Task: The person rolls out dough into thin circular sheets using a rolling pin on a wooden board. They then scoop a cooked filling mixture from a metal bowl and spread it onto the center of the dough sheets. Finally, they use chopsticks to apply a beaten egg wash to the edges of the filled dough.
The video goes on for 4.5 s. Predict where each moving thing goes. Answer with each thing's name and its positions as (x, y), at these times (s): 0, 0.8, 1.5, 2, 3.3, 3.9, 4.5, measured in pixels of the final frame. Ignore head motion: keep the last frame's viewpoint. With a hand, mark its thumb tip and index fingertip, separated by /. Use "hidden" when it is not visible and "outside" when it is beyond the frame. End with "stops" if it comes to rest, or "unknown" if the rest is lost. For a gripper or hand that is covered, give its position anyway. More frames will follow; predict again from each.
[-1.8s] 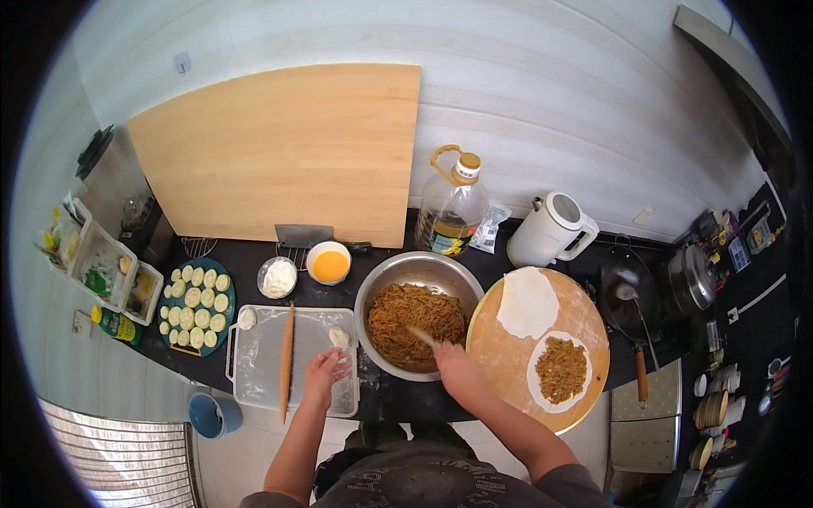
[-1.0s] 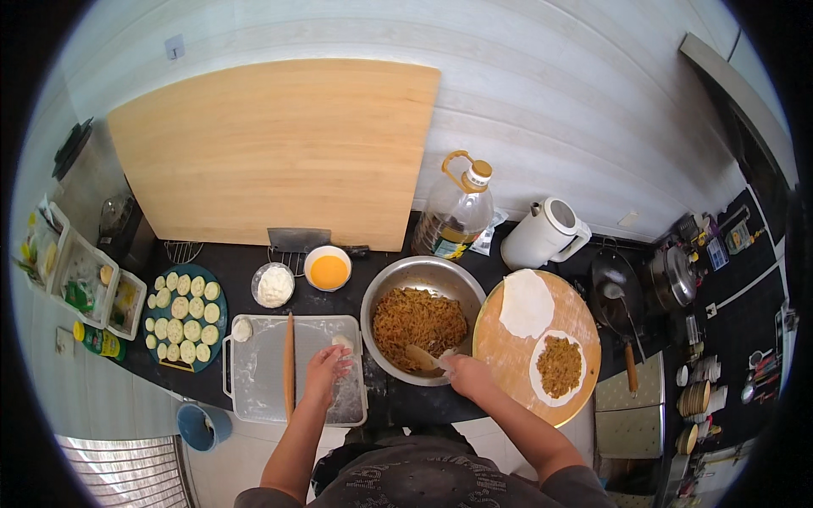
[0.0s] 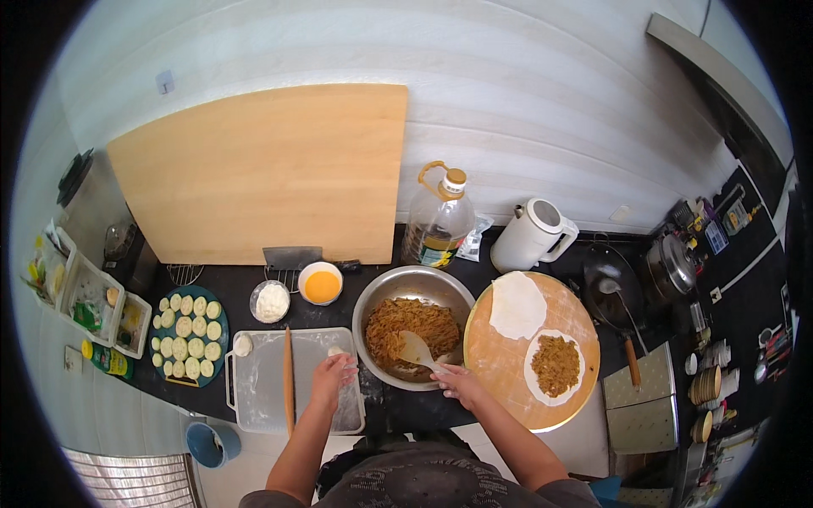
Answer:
translucent plastic rice paddle: (426, 357) (551, 375) (573, 380) (561, 387) (551, 386) (576, 397) (583, 395)
left hand: (344, 357)/(348, 356) (434, 354)/(434, 351) (463, 364)/(465, 363) (469, 370)/(469, 368) stops
right hand: (437, 374)/(437, 364) (555, 400)/(554, 386) (578, 407)/(584, 394) (567, 411)/(572, 396) (558, 407)/(562, 392) (581, 416)/(585, 403) (587, 415)/(591, 402)

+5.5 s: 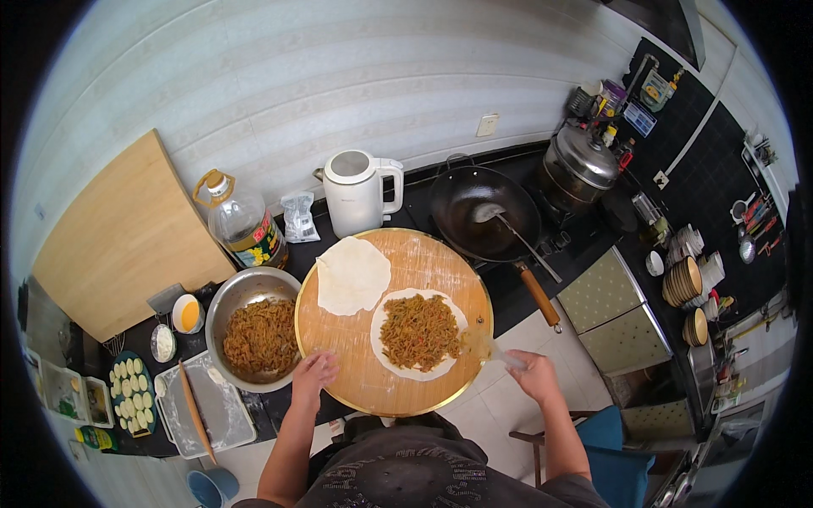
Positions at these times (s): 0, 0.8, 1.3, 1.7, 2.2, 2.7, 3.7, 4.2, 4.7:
translucent plastic rice paddle: (490, 351) (482, 352) (484, 341) (429, 362) (435, 359) (429, 343) (424, 322) (423, 322) (439, 318)
right hand: (508, 369)/(510, 355) (503, 367)/(503, 354) (498, 360)/(500, 344) (447, 377)/(446, 360) (456, 372)/(454, 357) (448, 356)/(447, 341) (431, 339)/(435, 328) (434, 341)/(440, 328) (449, 331)/(449, 328)

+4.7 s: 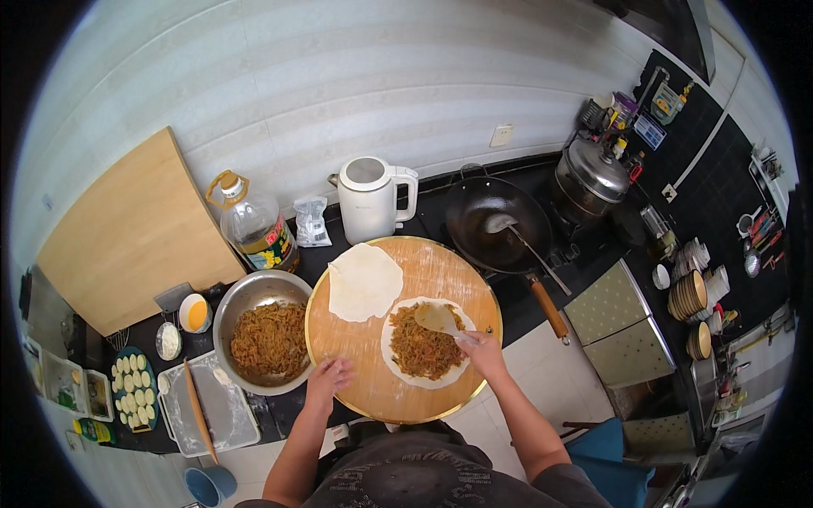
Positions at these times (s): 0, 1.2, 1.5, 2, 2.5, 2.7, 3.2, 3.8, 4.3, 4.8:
translucent plastic rice paddle: (448, 326) (493, 344) (491, 355) (457, 368) (449, 370) (463, 369) (453, 368) (444, 364) (463, 340) (473, 346)
right hand: (458, 340)/(458, 337) (502, 364)/(509, 352) (505, 372)/(509, 360) (475, 385)/(477, 372) (465, 387)/(466, 372) (477, 388)/(478, 373) (469, 387)/(469, 372) (459, 379)/(462, 366) (471, 356)/(474, 347) (484, 365)/(488, 356)

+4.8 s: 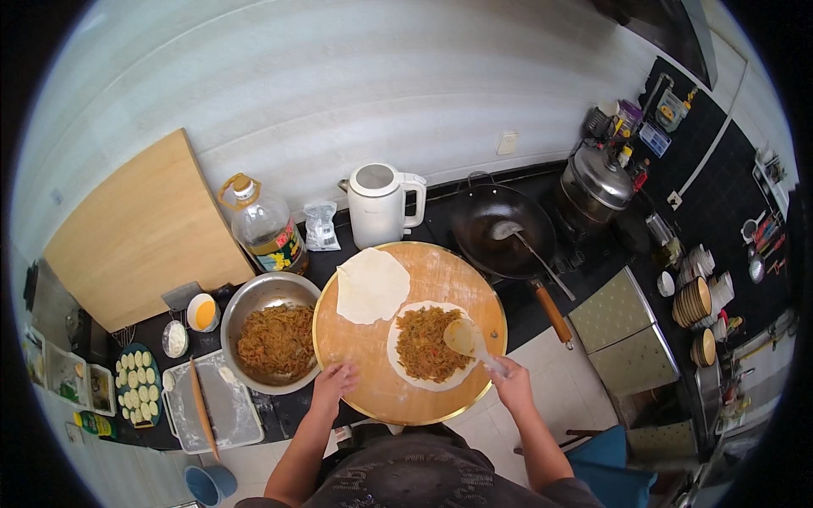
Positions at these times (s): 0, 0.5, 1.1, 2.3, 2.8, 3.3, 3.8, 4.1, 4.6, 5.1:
translucent plastic rice paddle: (478, 349) (382, 338) (304, 365) stops
white bowl of beaten egg: (203, 312) (203, 312) (203, 312) (214, 313) (211, 318) (193, 312) (224, 328) (268, 356) (484, 425) (616, 429)
left hand: (345, 366)/(349, 365) (305, 375)/(310, 373) (238, 391)/(243, 389) (223, 327)/(225, 327) (219, 331)/(220, 331) (197, 326)/(201, 323) (226, 343)/(232, 331) (264, 367)/(267, 346) (443, 429)/(444, 394) (577, 427)/(578, 411)
right hand: (489, 368)/(493, 360) (404, 365)/(403, 351) (295, 384)/(319, 362) (327, 390)/(342, 372) (327, 383)/(343, 367) (337, 383)/(350, 367) (373, 396)/(387, 380) (413, 414)/(428, 395) (557, 455)/(566, 439) (612, 455)/(618, 445)

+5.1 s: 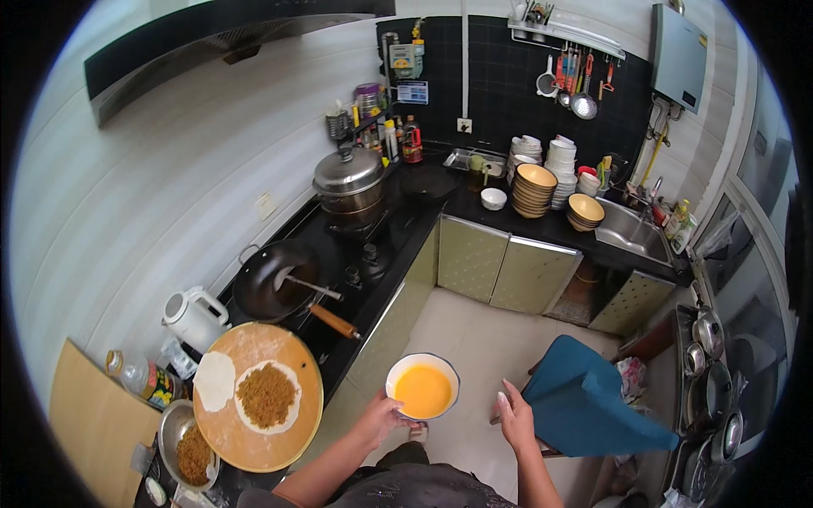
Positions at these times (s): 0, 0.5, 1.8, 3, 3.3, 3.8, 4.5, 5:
white bowl of beaten egg: (423, 386) (460, 281) (451, 150) (456, 127) stops
left hand: (400, 402)/(405, 385) (440, 303)/(439, 295) (441, 159)/(443, 162) (449, 133)/(448, 138) stops
right hand: (502, 395)/(506, 380) (526, 254)/(527, 248) (516, 52)/(519, 48) (517, 14)/(519, 11) stops

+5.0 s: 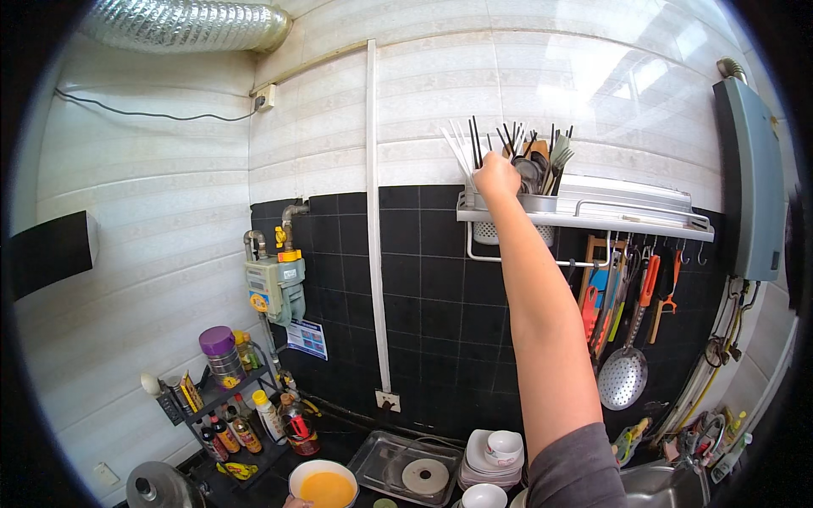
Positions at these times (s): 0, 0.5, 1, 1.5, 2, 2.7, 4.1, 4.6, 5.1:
white bowl of beaten egg: (323, 485) (326, 487) (324, 490) (326, 491) (317, 500) outside outside outside outside
pair of black chopsticks: hidden hidden hidden (473, 142) (493, 88) (476, 472) hidden hidden hidden
left hand: (308, 500)/(316, 493) (311, 502)/(319, 495) (311, 504)/(318, 497) (312, 505)/(320, 499) outside/(312, 507) outside outside outside outside
right hand: (485, 169)/(488, 168) (478, 169)/(483, 167) (481, 173)/(484, 171) (480, 161)/(479, 161) (489, 93)/(486, 86) (478, 476)/(466, 464) unknown

